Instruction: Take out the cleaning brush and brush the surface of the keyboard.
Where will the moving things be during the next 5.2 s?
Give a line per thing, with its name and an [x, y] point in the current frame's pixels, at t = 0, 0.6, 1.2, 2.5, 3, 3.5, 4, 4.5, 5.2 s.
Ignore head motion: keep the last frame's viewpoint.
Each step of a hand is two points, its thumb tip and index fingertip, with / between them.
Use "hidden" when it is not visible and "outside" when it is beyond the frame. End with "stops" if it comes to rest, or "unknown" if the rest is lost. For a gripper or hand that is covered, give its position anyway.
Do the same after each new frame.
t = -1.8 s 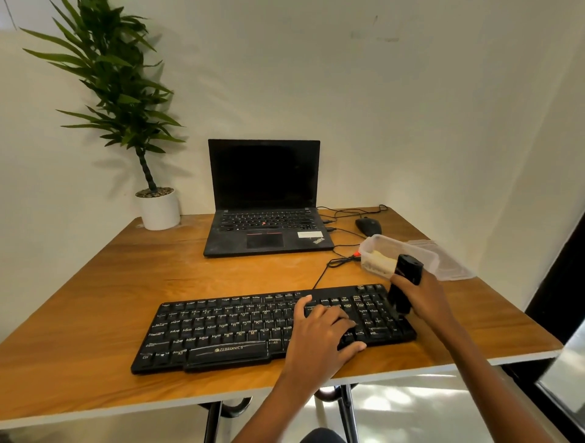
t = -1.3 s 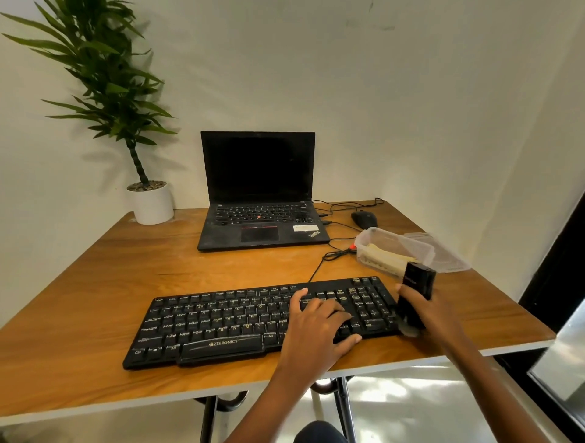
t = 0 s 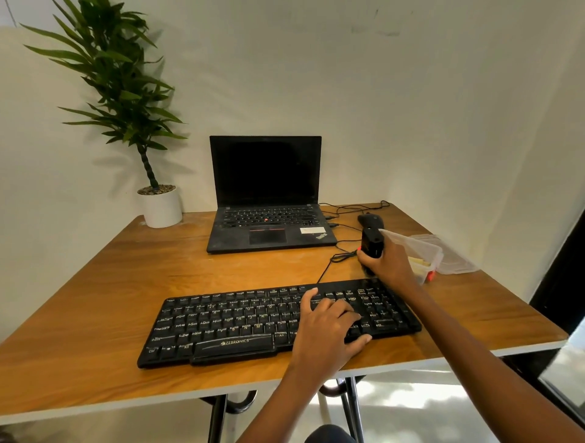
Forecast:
black cleaning brush: [371, 253] [369, 258] [370, 257] [379, 265] [379, 265] [376, 268] [379, 268] [386, 267] [382, 272]
right hand: [356, 253]/[364, 244] [356, 254]/[363, 249] [357, 256]/[363, 248] [364, 264]/[373, 255] [363, 264]/[372, 253] [362, 268]/[369, 257] [362, 270]/[367, 264] [369, 271]/[374, 262] [363, 280]/[369, 272]

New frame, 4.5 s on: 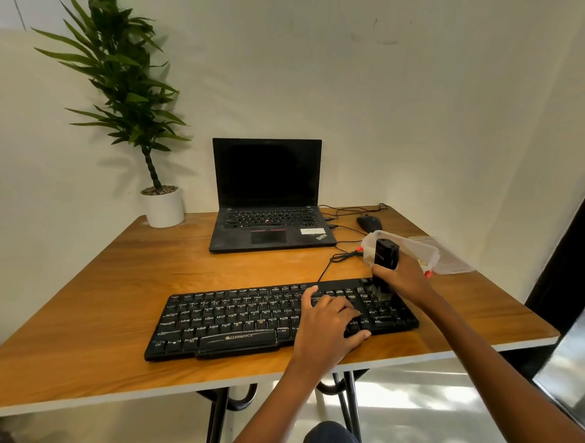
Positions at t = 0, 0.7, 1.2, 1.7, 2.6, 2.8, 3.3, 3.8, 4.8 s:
black cleaning brush: [385, 266] [381, 270] [386, 276] [385, 277] [380, 270] [373, 260] [395, 283] [389, 302] [412, 293]
right hand: [368, 269]/[373, 261] [362, 278]/[368, 270] [368, 280]/[372, 273] [366, 281]/[371, 275] [364, 277]/[370, 273] [357, 264]/[364, 258] [375, 285]/[384, 280] [369, 301]/[375, 297] [391, 292]/[400, 290]

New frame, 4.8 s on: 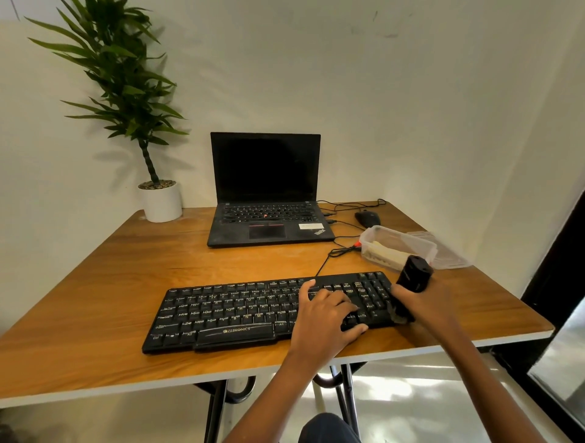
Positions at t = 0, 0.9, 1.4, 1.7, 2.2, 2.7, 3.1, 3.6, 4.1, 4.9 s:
black cleaning brush: [409, 287] [391, 258] [421, 296] [392, 254] [416, 293] [366, 259] [360, 263] [369, 256] [369, 258] [361, 257]
right hand: [389, 286]/[397, 284] [372, 263]/[379, 256] [401, 302]/[407, 294] [372, 256]/[383, 245] [394, 299]/[402, 290] [350, 266]/[356, 256] [346, 269]/[353, 259] [359, 273]/[357, 253] [371, 277]/[362, 266] [359, 276]/[356, 262]

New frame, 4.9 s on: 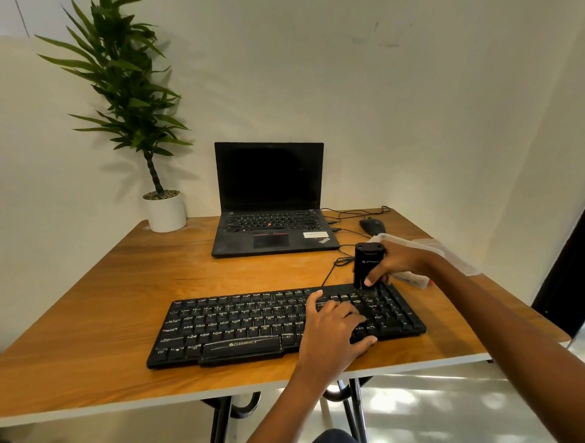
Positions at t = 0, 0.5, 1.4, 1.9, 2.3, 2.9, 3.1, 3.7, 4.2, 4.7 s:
black cleaning brush: [368, 267] [365, 266] [366, 269] [368, 269] [366, 267] [373, 271] [373, 275] [371, 281] [375, 274] [372, 271]
right hand: [366, 287]/[363, 272] [360, 281]/[358, 267] [368, 286]/[363, 275] [365, 287]/[363, 275] [364, 285]/[363, 273] [374, 286]/[370, 269] [373, 287]/[369, 274] [377, 291]/[369, 281] [375, 293]/[368, 277] [372, 290]/[364, 270]

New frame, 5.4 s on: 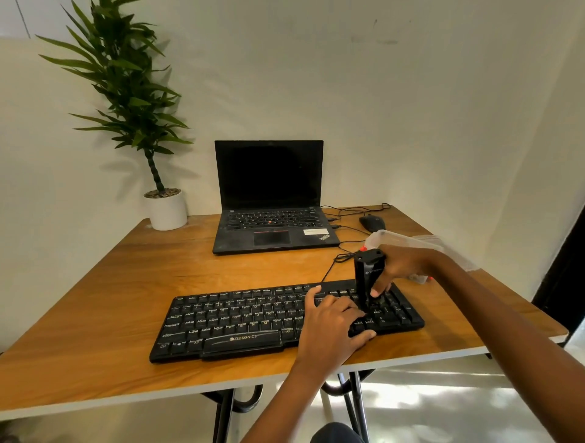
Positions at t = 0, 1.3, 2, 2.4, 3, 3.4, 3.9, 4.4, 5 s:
black cleaning brush: [368, 277] [382, 277] [378, 274] [379, 273] [382, 281] [386, 282] [385, 280] [394, 283] [373, 269]
right hand: [376, 291]/[366, 277] [382, 294]/[371, 272] [379, 292]/[368, 271] [375, 293]/[367, 264] [380, 297]/[370, 269] [389, 301]/[375, 277] [386, 298]/[374, 278] [390, 302]/[380, 265] [358, 277]/[367, 269]

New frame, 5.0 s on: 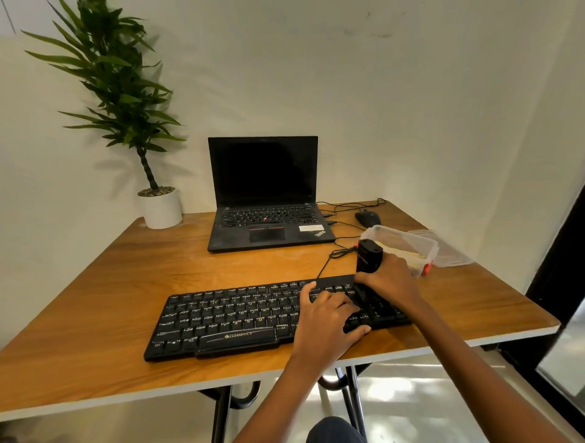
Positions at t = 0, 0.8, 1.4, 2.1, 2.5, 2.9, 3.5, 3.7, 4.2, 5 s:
black cleaning brush: [367, 265] [396, 293] [412, 264] [356, 259] [350, 262] [354, 259] [355, 259] [356, 259] [359, 258] [358, 272]
left hand: [375, 324]/[363, 316] [375, 325]/[362, 316] [352, 329]/[337, 314] stops
right hand: [353, 273]/[362, 265] [377, 300]/[384, 279] [409, 257]/[404, 259] [339, 252]/[347, 247] [334, 254]/[342, 250] [339, 251]/[347, 245] [338, 252]/[346, 246] [339, 254]/[346, 248] [342, 252]/[349, 253] [345, 261]/[349, 262]

